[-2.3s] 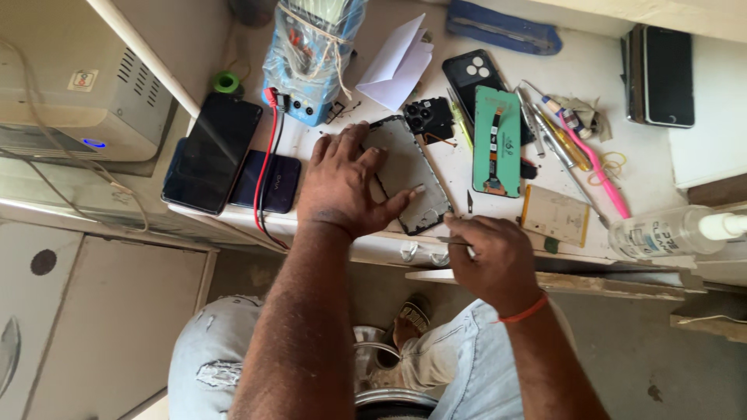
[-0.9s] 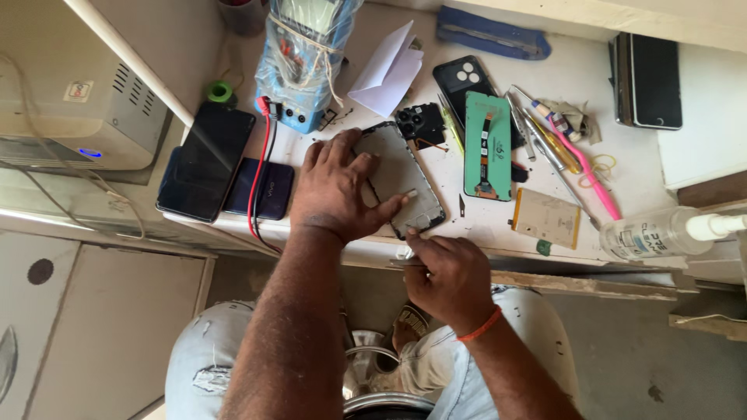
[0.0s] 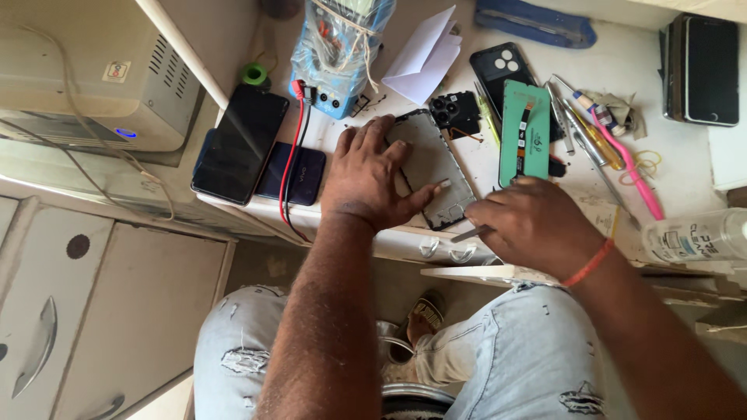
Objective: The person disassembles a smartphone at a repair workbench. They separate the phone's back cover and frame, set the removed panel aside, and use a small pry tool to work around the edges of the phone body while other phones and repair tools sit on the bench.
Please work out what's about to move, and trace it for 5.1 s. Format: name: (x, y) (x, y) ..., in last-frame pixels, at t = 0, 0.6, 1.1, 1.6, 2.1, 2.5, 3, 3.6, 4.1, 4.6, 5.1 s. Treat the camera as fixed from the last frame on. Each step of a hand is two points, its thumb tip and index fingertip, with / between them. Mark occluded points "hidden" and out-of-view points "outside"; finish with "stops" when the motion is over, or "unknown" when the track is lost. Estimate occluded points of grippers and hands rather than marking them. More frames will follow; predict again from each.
metal tweezers: (472, 233) (457, 227) (461, 227) (483, 266) (474, 227) (460, 227) (450, 261) (440, 222) (439, 255) (434, 231) (464, 247)
right hand: (483, 226)/(479, 222) (478, 214)/(482, 206) (478, 229)/(483, 203) (494, 263)/(501, 258) (493, 222)/(478, 207) (471, 231)/(480, 214) (434, 245)/(435, 240) (446, 222)/(443, 212) (440, 243)/(437, 230) (439, 236)/(439, 226) (450, 239)/(454, 236)

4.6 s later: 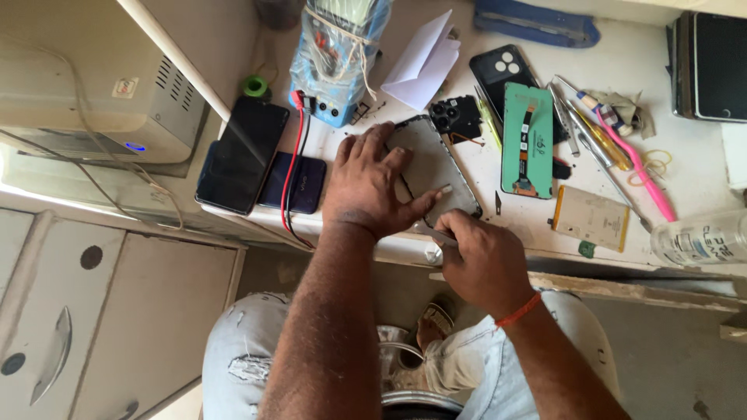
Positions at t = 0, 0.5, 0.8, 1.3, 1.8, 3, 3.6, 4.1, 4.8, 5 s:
metal tweezers: (439, 236) (469, 251) (434, 244) (434, 242) (436, 254) (432, 241) (562, 229) (547, 205) (520, 187) (507, 189)
right hand: (444, 240)/(443, 230) (455, 244)/(459, 241) (432, 240)/(432, 226) (449, 245)/(445, 236) (443, 241)/(434, 234) (434, 236)/(436, 229) (577, 200)/(532, 210) (512, 204)/(516, 192) (491, 199)/(504, 187) (477, 206)/(490, 194)

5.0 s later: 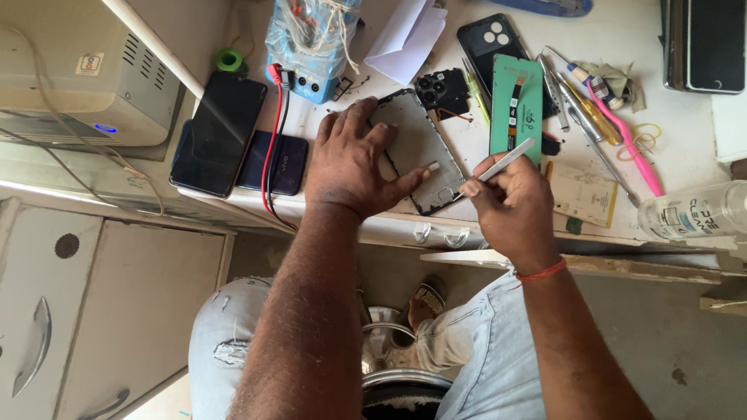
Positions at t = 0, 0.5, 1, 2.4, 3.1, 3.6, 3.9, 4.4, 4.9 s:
metal tweezers: (496, 167) (479, 176) (517, 166) (467, 230) (473, 223) (479, 223) stops
right hand: (466, 185)/(479, 173) (451, 191)/(464, 180) (484, 179)/(499, 166) (438, 219)/(452, 223) (444, 221)/(460, 221) (448, 224)/(463, 223) (448, 223)/(463, 221) (440, 221)/(458, 221) (446, 223)/(464, 224)

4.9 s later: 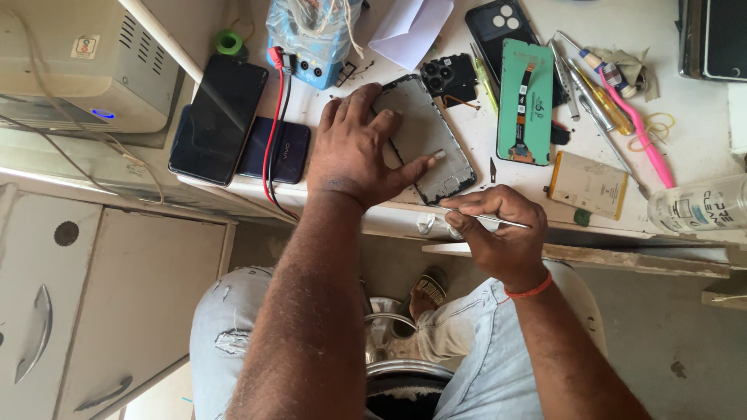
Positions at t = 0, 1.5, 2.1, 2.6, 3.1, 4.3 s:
metal tweezers: (484, 217) (480, 221) (503, 202) (454, 218) (429, 191) (475, 209)
left hand: (431, 164)/(393, 121) (430, 164)/(393, 121) (430, 154)/(393, 118) (411, 144)/(395, 118) stops
right hand: (450, 214)/(469, 215) (443, 216)/(465, 217) (476, 199)/(491, 192) (429, 201)/(433, 184) (429, 192)/(436, 190) (474, 189)/(471, 188)

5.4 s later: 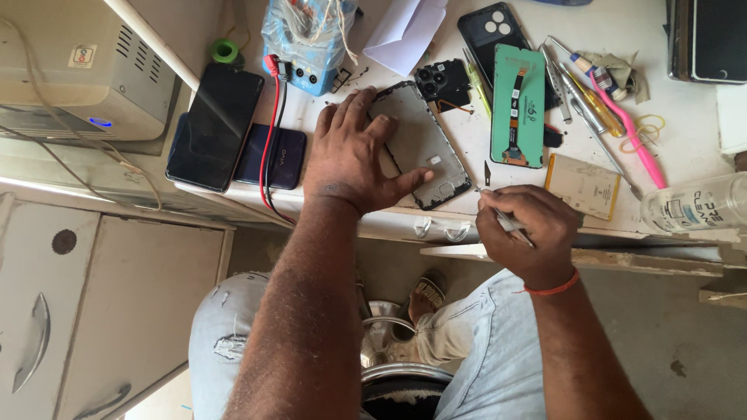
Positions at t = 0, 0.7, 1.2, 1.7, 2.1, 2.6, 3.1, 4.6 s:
metal tweezers: (507, 222) (499, 223) (491, 217) (488, 200) (492, 213) (491, 217) (487, 212) (461, 168)
right hand: (488, 198)/(490, 194) (483, 199)/(486, 197) (473, 197)/(477, 193) (475, 183)/(480, 176) (474, 194)/(484, 186) (471, 196)/(483, 195) (469, 193)/(474, 188) (445, 152)/(447, 148)

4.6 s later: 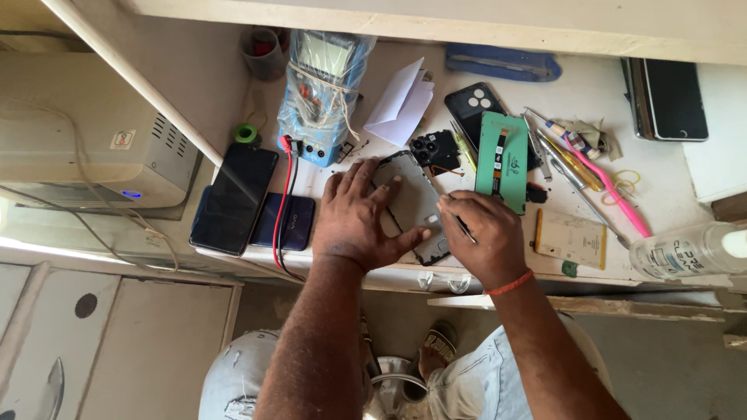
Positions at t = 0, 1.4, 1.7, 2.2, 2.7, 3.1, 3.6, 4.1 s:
metal tweezers: (459, 222) (449, 201) (442, 189) (469, 241) (475, 259) (481, 273) (475, 266) (478, 267)
green-backed phone display panel: (502, 162) (496, 145) stops
right hand: (443, 207)/(444, 204) (435, 186)/(437, 183) (427, 175)/(429, 171) (455, 225)/(456, 220) (462, 234)/(464, 236) (468, 253)/(469, 250) (460, 245)/(467, 242) (460, 247)/(468, 244)

